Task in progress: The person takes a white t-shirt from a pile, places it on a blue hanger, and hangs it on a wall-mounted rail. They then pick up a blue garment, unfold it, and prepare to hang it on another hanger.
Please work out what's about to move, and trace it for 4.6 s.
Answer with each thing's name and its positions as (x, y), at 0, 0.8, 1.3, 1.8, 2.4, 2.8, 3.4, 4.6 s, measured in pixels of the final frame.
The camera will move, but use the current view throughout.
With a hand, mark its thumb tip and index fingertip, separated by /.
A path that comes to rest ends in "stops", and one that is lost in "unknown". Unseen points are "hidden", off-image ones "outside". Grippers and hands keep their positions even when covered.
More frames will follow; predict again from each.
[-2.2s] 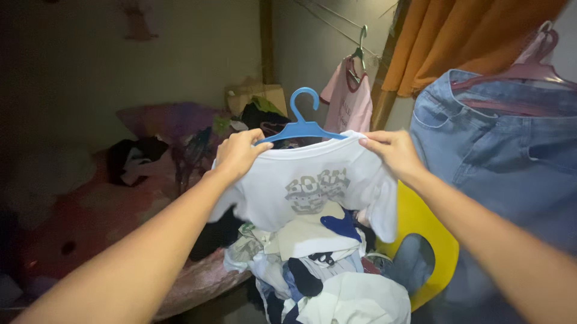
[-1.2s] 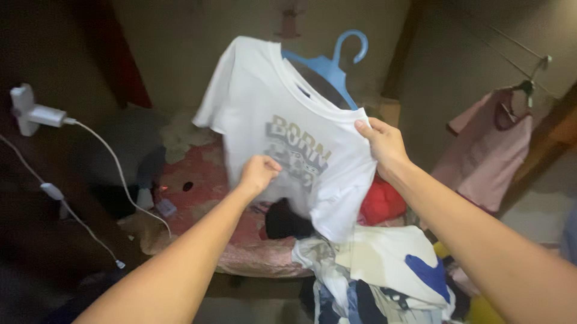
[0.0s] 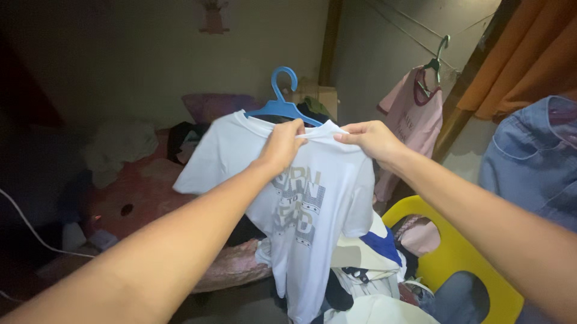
white printed t-shirt: (302, 198) (342, 227) (358, 232) (366, 219) (371, 212) (344, 205) (278, 192) (281, 189)
blue plastic hanger: (282, 109) (339, 135) (369, 144) (397, 135) (396, 129) (367, 117) (275, 89) (287, 105)
left hand: (307, 141)/(299, 135) (347, 167)/(341, 161) (339, 178)/(339, 173) (335, 132)/(336, 129) (346, 126)/(342, 113) (318, 132)/(314, 133) (235, 116)/(225, 115) (240, 118)/(237, 113)
right hand: (338, 138)/(334, 138) (354, 158)/(350, 162) (391, 174)/(381, 168) (419, 156)/(411, 157) (417, 146)/(409, 141) (390, 129)/(387, 122) (329, 112)/(338, 102) (293, 109)/(294, 101)

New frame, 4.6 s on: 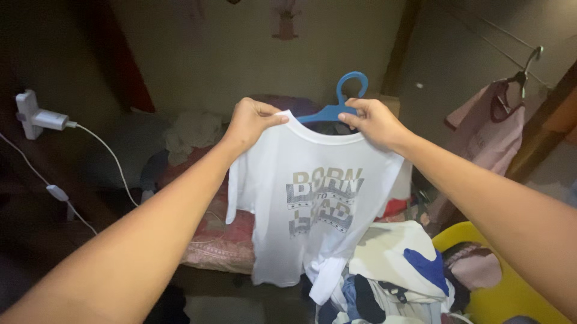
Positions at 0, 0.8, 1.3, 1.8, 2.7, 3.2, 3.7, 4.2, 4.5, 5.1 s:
white printed t-shirt: (316, 196) (301, 176) (294, 198) (295, 152) (316, 205) (320, 216) (337, 229) (343, 232) (338, 228) (312, 193)
blue plastic hanger: (335, 113) (301, 77) (298, 112) (278, 61) (322, 120) (314, 138) (341, 157) (346, 156) (346, 143) (398, 105)
left hand: (286, 121)/(284, 116) (240, 105)/(235, 108) (238, 136)/(234, 138) (219, 112)/(217, 119) (257, 126)/(249, 120) (278, 141)/(273, 136) (278, 146)/(280, 146) (299, 144)/(297, 144) (319, 146)/(320, 148) (337, 163)/(325, 148)
right hand: (340, 118)/(344, 109) (373, 125)/(382, 105) (347, 161)/(349, 169) (360, 122)/(357, 119) (350, 135)/(348, 129) (344, 163)/(342, 152) (369, 183)/(366, 173) (378, 178)/(376, 166) (379, 162)/(379, 152) (368, 117)/(369, 116)

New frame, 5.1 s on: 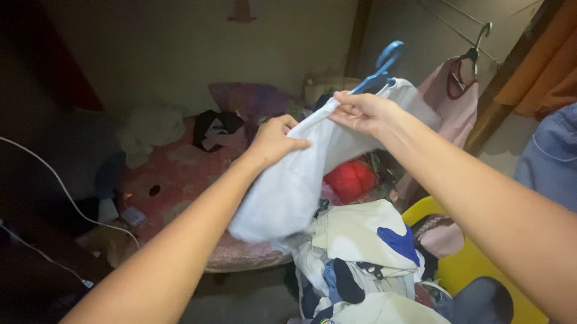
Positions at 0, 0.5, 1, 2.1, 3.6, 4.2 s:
white printed t-shirt: (293, 176) (323, 167) (331, 162) (334, 162) (332, 179) (322, 177)
blue plastic hanger: (368, 82) (343, 90) (359, 89) (365, 85) (347, 119) (325, 114)
left hand: (317, 142)/(303, 129) (281, 115)/(277, 116) (271, 119)/(261, 107) (275, 114)/(263, 98) (288, 129)/(283, 127) (293, 129)/(285, 125)
right hand: (340, 96)/(341, 95) (376, 103)/(392, 73) (387, 106)/(384, 98) (395, 108)/(386, 106) (376, 133)/(370, 128) (373, 132)/(366, 122)

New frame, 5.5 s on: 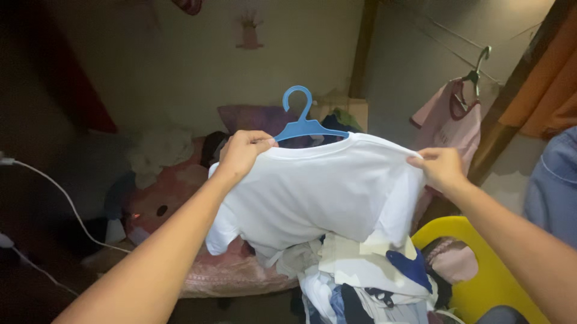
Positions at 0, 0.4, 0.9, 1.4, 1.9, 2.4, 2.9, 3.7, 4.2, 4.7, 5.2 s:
white printed t-shirt: (316, 193) (288, 201) (321, 189) (349, 193) (353, 168) (375, 170) (389, 200) (391, 237) (380, 225) (376, 219) (364, 209)
blue plastic hanger: (302, 128) (282, 126) (323, 103) (350, 97) (409, 66) (468, 79) (505, 125) (419, 151) (409, 145) (398, 133) (379, 114)
left hand: (271, 140)/(272, 144) (291, 141)/(299, 140) (271, 140)/(271, 124) (296, 120)/(288, 116) (292, 114)/(239, 97) (316, 156)/(313, 156) (331, 180)/(326, 170) (372, 159)/(371, 161) (363, 152)/(358, 157) (353, 140)/(346, 148) (336, 127)/(336, 138)
right hand: (411, 162)/(413, 160) (351, 157)/(342, 161) (381, 134)/(380, 131) (418, 132)/(413, 128) (451, 113)/(442, 115) (499, 148)/(491, 135) (535, 195)/(528, 181) (484, 181)/(474, 177) (492, 172)/(492, 171) (509, 166)/(497, 163) (445, 217)/(438, 204)

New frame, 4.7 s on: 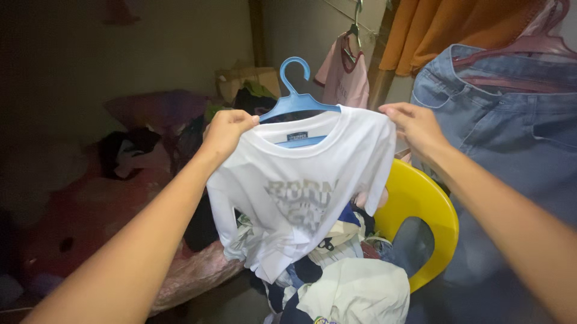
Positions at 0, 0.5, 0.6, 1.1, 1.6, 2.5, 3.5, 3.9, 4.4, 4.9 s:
white printed t-shirt: (299, 189) (286, 183) (281, 182) (228, 187) (247, 160) (228, 188) (277, 219) (281, 220) (281, 215) (275, 214)
blue plastic hanger: (297, 103) (275, 88) (265, 89) (221, 98) (194, 80) (163, 112) (270, 132) (274, 132) (270, 134) (265, 134)
left hand: (257, 119)/(254, 128) (236, 110)/(240, 121) (227, 112)/(232, 123) (191, 124)/(194, 129) (169, 112)/(176, 122) (135, 143)/(136, 155) (235, 152)/(236, 151) (227, 160)/(227, 155) (220, 139)/(216, 137) (215, 159)/(215, 155)
right hand: (390, 112)/(382, 111) (354, 169)/(348, 158) (346, 174)/(341, 174) (342, 170)/(334, 171) (289, 185)/(285, 188) (290, 165)/(278, 176) (295, 144)/(292, 130) (302, 139)/(298, 134) (303, 140)/(298, 135) (325, 148)/(314, 138)

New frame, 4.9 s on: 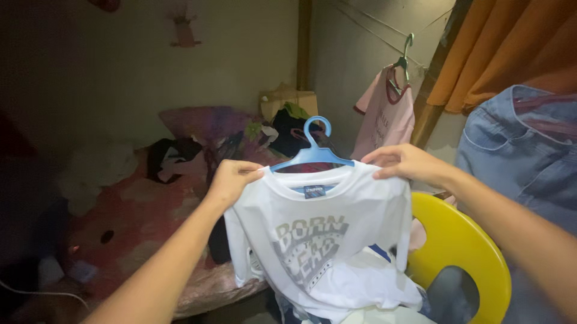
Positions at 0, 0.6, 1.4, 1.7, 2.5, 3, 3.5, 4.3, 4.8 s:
white printed t-shirt: (316, 236) (326, 243) (319, 233) (324, 232) (332, 223) (341, 203) (348, 207) (321, 219) (341, 183)
blue plastic hanger: (315, 155) (334, 160) (328, 143) (338, 142) (363, 132) (403, 119) (400, 116) (334, 129) (313, 67)
left hand: (263, 173)/(264, 168) (280, 170)/(280, 165) (277, 158)/(274, 155) (290, 152)/(288, 149) (261, 148)/(260, 148) (242, 147)/(245, 154) (267, 131)/(262, 114) (277, 145)/(276, 148) (258, 109)/(263, 116)
right hand: (375, 176)/(364, 164) (363, 171)/(356, 168) (375, 167)/(360, 155) (362, 152)/(354, 150) (383, 146)/(375, 144) (423, 135)/(417, 134) (421, 132)/(414, 131) (423, 159)/(419, 155) (398, 212)/(395, 202)

